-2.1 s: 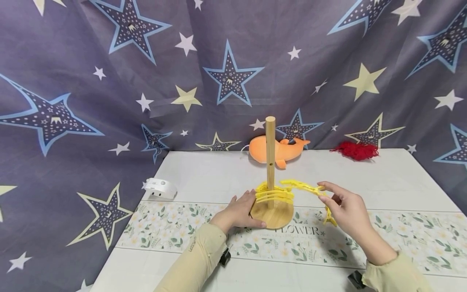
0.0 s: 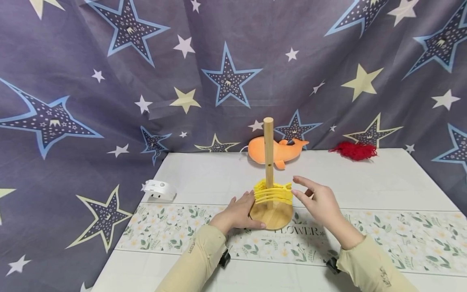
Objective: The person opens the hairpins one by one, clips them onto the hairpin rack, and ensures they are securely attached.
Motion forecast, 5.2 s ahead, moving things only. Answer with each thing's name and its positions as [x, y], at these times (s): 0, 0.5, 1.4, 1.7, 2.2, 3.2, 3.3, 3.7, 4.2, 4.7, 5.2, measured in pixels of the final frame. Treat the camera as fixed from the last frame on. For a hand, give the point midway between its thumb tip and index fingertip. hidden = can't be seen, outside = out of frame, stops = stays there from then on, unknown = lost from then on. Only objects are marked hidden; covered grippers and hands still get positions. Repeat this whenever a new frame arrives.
yellow hairpin: [327, 210] [327, 210] [327, 210] [327, 210] [327, 208] [326, 196] [325, 194] [321, 185] [312, 182] [303, 182] [290, 179]
right hand: [287, 184] [311, 185] [323, 214] [320, 221] [319, 221] [328, 208] [327, 204] [329, 189] [323, 187] [315, 185] [301, 182]

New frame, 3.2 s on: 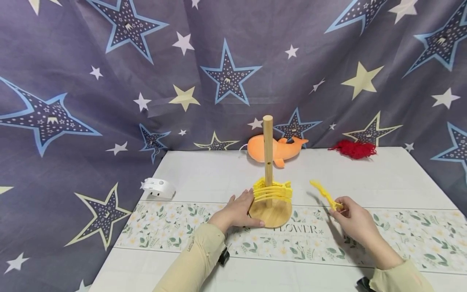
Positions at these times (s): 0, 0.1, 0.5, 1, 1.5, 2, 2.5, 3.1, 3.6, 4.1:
yellow hairpin: [325, 195] [324, 192] [320, 184] [312, 180] [302, 181] [290, 178] [278, 178] [275, 178] [273, 179] hidden
right hand: [327, 207] [326, 202] [328, 188] [322, 186] [314, 183] [300, 180] [288, 180] [285, 180] [283, 180] unknown

